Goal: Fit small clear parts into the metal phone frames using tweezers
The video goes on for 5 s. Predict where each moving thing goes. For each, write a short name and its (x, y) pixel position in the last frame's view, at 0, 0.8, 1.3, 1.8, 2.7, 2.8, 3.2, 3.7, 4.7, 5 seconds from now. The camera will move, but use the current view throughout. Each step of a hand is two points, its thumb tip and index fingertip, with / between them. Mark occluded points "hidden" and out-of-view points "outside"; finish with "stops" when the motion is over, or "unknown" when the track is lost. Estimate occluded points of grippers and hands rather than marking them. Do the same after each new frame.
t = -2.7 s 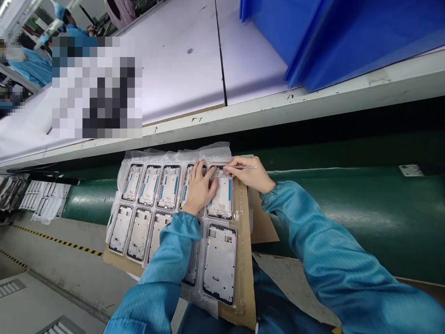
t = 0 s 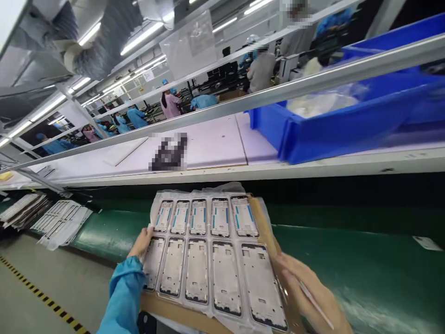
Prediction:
metal tweezers: (309, 297) (244, 272) (214, 260) (216, 284) (68, 270) (66, 271) (79, 267) (170, 238) (183, 241) (164, 245)
small clear part: hidden hidden hidden hidden (71, 250) (71, 251) (80, 250) (159, 228) (170, 233) (154, 243)
left hand: (151, 224)/(152, 224) (141, 201)/(147, 202) (165, 156)/(167, 153) (164, 153)/(164, 153) (65, 252)/(72, 250) (67, 252)/(74, 252) (79, 250)/(83, 251) (154, 258)/(155, 242) (146, 261)/(153, 247) (155, 253)/(158, 241)
right hand: (287, 275)/(275, 257) (198, 199)/(199, 200) (205, 246)/(210, 235) (206, 263)/(212, 254) (78, 264)/(62, 262) (76, 264)/(60, 263) (82, 261)/(73, 263) (159, 233)/(167, 236) (170, 236)/(177, 240) (153, 243)/(159, 247)

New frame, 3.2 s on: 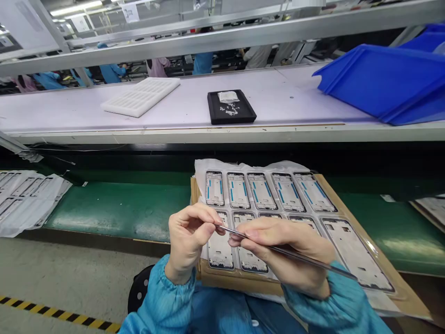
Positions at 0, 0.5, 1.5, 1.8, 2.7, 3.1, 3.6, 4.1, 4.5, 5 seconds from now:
metal tweezers: (285, 251) (274, 203) (267, 207) (239, 214) (234, 215) stops
small clear part: (218, 225) (247, 194) (245, 201) (221, 213) (219, 212) hidden hidden hidden hidden hidden
left hand: (218, 224)/(213, 227) (228, 230)/(219, 212) (211, 235)/(212, 219) (214, 226)/(213, 212) stops
right hand: (239, 241)/(247, 246) (259, 199)/(258, 203) (253, 203)/(251, 207) (225, 213)/(226, 218) (221, 213)/(222, 217) stops

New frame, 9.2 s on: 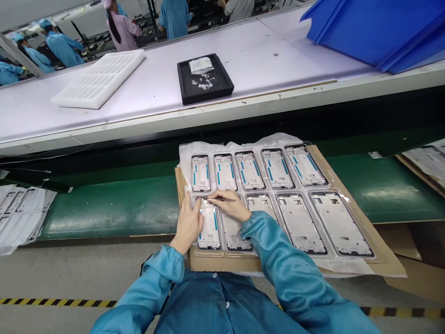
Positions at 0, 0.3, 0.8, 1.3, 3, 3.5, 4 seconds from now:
metal tweezers: (220, 199) (220, 199) (220, 201) (230, 190) hidden hidden (391, 234)
right hand: (207, 200)/(208, 203) (207, 200)/(207, 203) (208, 200)/(208, 204) (213, 191)/(217, 192) unknown

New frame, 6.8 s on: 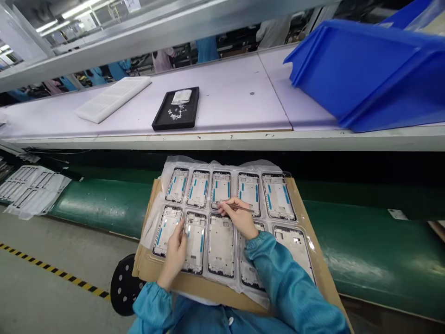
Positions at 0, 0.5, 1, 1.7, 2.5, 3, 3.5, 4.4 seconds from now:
metal tweezers: (235, 207) (211, 215) (208, 218) (210, 220) (227, 202) (225, 199) (226, 206) hidden
small clear part: (214, 203) (194, 213) (193, 215) hidden hidden hidden hidden hidden
left hand: (184, 233)/(185, 218) (188, 222)/(190, 211) (186, 224)/(192, 215) (184, 225)/(193, 214) (163, 127)/(168, 126) (176, 109)/(174, 108) (169, 101)/(166, 104) (236, 277)/(223, 255)
right hand: (220, 204)/(223, 209) (196, 212)/(203, 218) (195, 216)/(199, 223) (197, 217)/(200, 224) (211, 197)/(213, 202) (210, 196)/(214, 200) (214, 196)/(215, 201) unknown

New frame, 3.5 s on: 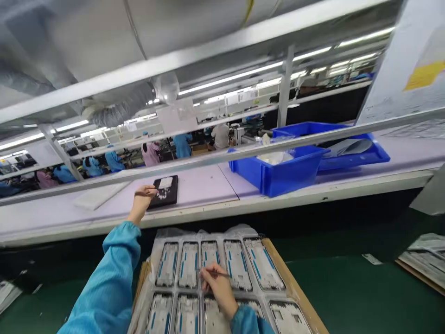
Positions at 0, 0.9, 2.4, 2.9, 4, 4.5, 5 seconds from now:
metal tweezers: (216, 274) (274, 315) (273, 313) (250, 259) (244, 270) (236, 299) (229, 298)
metal phone frame: (216, 318) (216, 318) (216, 318) outside outside outside outside
small clear part: hidden (212, 295) (211, 294) (226, 257) (224, 268) (216, 295) (212, 294)
left hand: (160, 186)/(158, 187) (206, 293)/(200, 286) (214, 298)/(210, 301) (221, 311)/(215, 294) (203, 323)/(208, 305) (203, 314)/(209, 293) (203, 314)/(208, 295)
right hand: (202, 263)/(206, 271) (243, 319)/(249, 305) (238, 317)/(239, 312) (231, 257)/(236, 264) (226, 269)/(230, 277) (219, 295)/(226, 307) (216, 297)/(222, 308)

